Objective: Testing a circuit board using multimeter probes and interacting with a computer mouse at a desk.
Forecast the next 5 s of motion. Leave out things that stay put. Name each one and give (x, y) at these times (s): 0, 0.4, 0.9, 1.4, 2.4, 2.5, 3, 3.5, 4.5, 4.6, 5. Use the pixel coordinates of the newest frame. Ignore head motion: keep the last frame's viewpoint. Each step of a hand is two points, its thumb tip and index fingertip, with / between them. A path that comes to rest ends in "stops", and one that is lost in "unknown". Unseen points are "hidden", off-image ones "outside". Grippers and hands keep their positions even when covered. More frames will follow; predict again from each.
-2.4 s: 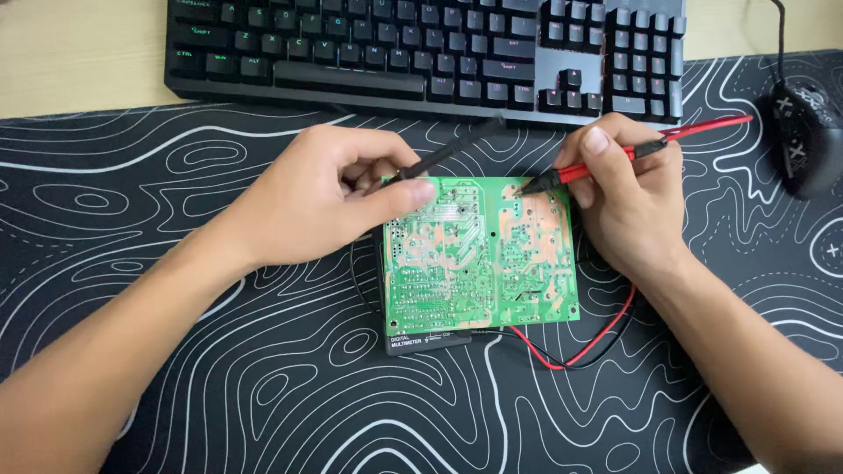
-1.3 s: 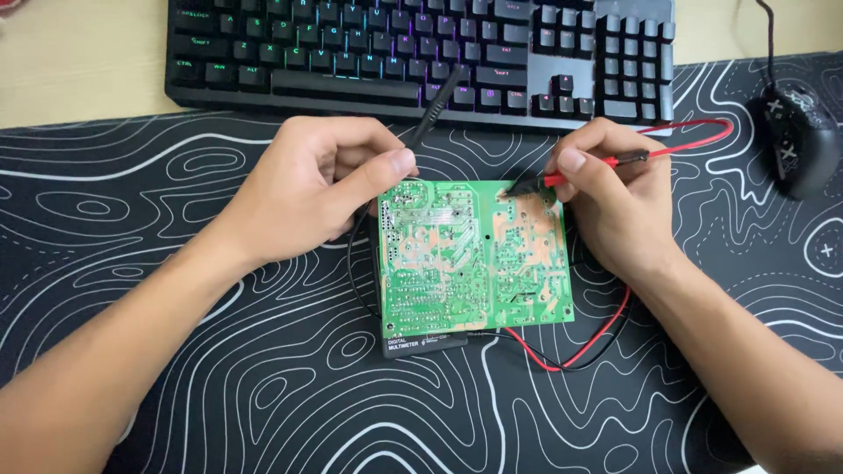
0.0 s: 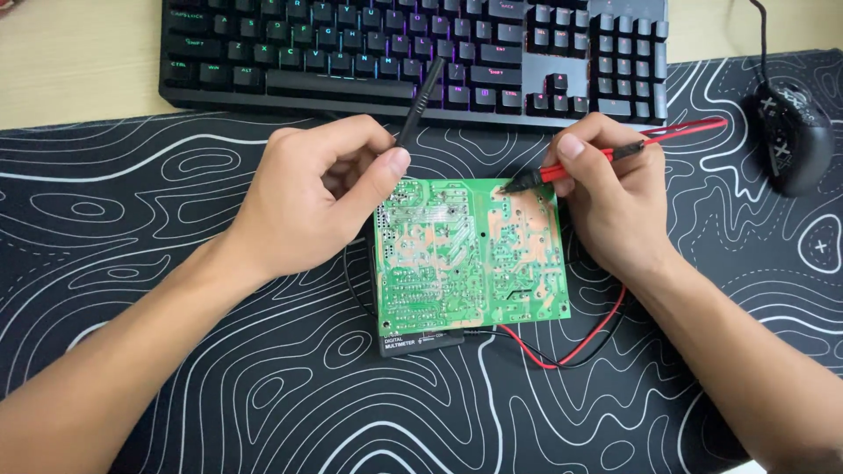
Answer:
right hand: (563, 141)/(558, 165) (568, 141)/(564, 164) (573, 139)/(565, 170) (566, 144)/(559, 167) (567, 143)/(558, 173) (579, 135)/(573, 169) (568, 144)/(556, 170) (580, 133)/(576, 160) (579, 133)/(571, 162) stops

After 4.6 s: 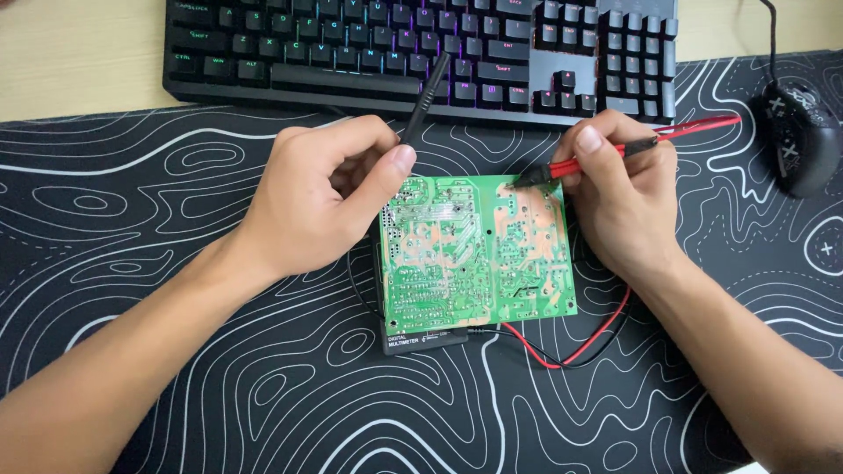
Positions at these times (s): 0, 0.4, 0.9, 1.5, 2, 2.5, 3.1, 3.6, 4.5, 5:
black multimeter probe: (416, 122) (415, 123) (414, 122) (414, 123) (414, 123) (414, 123) (414, 124) (411, 123) (401, 129) (383, 115)
left hand: (408, 155)/(384, 190) (408, 155)/(384, 190) (406, 153)/(383, 188) (408, 154)/(385, 189) (407, 155)/(384, 189) (408, 155)/(384, 190) (408, 153)/(383, 189) (406, 154)/(383, 190) (398, 163)/(380, 196) (381, 146)/(381, 175)
right hand: (581, 133)/(570, 163) (587, 131)/(576, 167) (582, 131)/(572, 161) (584, 132)/(573, 165) (586, 130)/(580, 166) (583, 132)/(569, 161) (583, 134)/(575, 168) (572, 138)/(558, 163) (566, 174)/(553, 168) (572, 168)/(553, 160)

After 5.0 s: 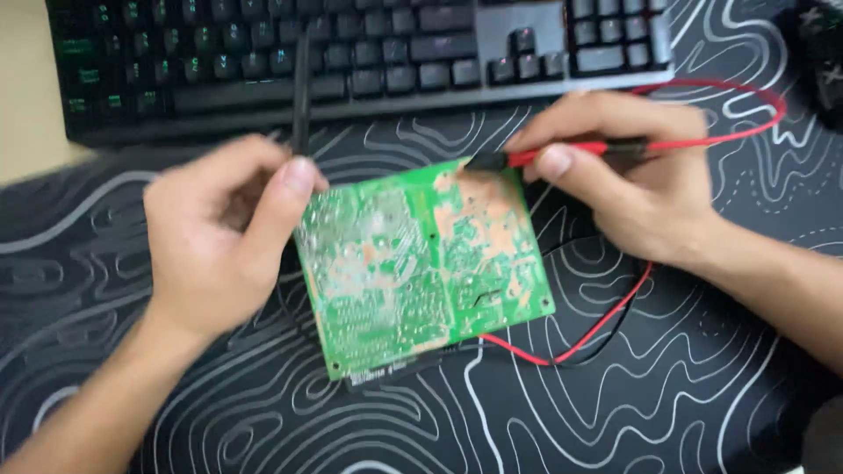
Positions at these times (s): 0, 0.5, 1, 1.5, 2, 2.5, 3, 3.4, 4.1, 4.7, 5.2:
red multimeter probe: (553, 154) (553, 167) (552, 167) (541, 174) (540, 176) (555, 165) (552, 167) (541, 181) (541, 177) (556, 160) (553, 161)
left hand: (303, 167)/(318, 197) (317, 171)/(312, 216) (316, 173)/(307, 218) stops
right hand: (538, 153)/(519, 144) (526, 177)/(523, 165) (529, 176)/(522, 165) (522, 187)/(512, 165) (521, 193)/(510, 178) (535, 169)/(525, 166) (547, 169)/(537, 156) (537, 185)/(520, 176) (539, 178)/(521, 174) (556, 156)/(538, 149) (553, 158)/(538, 152)

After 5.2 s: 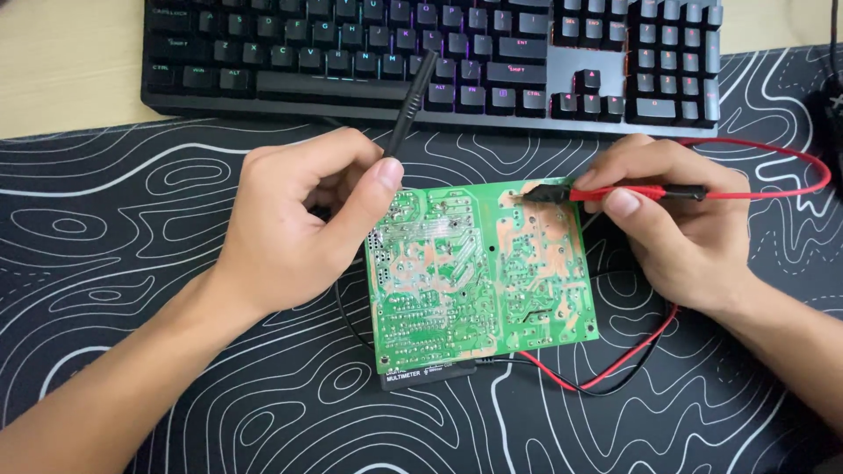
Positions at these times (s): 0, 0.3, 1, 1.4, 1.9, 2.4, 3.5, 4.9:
red multimeter probe: (609, 194) (598, 206) (617, 194) (615, 184) (605, 189) (592, 202) (594, 202) (605, 190)
right hand: (610, 191)/(593, 183) (598, 208)/(575, 199) (622, 188)/(596, 182) (619, 181)/(597, 171) (607, 184)/(586, 180) (596, 206)/(567, 196) (597, 203)/(569, 197) (610, 185)/(587, 178)

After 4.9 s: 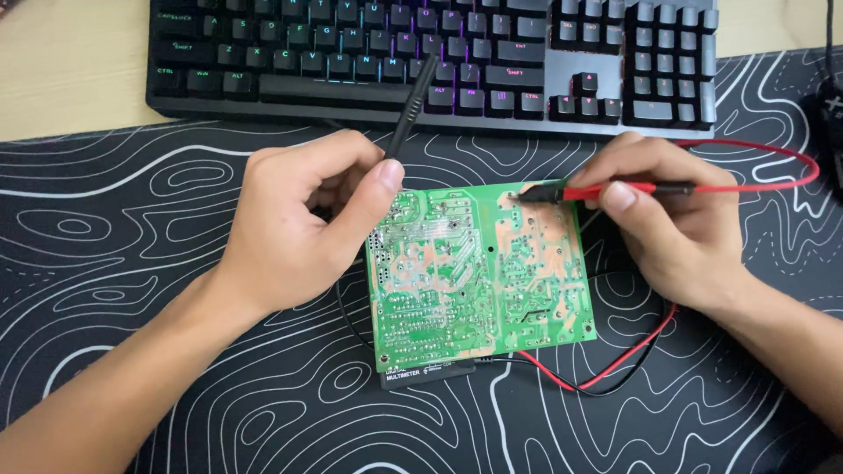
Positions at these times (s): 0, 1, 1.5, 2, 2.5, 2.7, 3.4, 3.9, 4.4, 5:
right hand: (606, 186)/(584, 179) (603, 196)/(575, 188) (617, 186)/(589, 183) (597, 201)/(567, 196) (623, 179)/(600, 175) (617, 176)/(595, 167) (609, 195)/(578, 187) (605, 195)/(576, 187) (619, 181)/(593, 173) (608, 189)/(582, 179)

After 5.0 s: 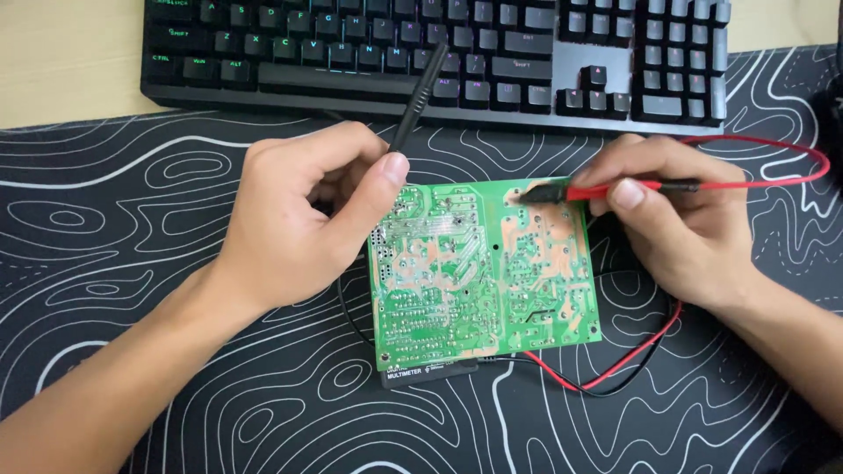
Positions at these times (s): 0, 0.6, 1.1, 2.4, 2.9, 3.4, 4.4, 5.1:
right hand: (616, 187)/(589, 175) (617, 196)/(585, 187) (622, 179)/(593, 172) (619, 201)/(612, 180) (615, 194)/(614, 173) (610, 205)/(603, 187) (605, 209)/(594, 187) (612, 194)/(593, 179)

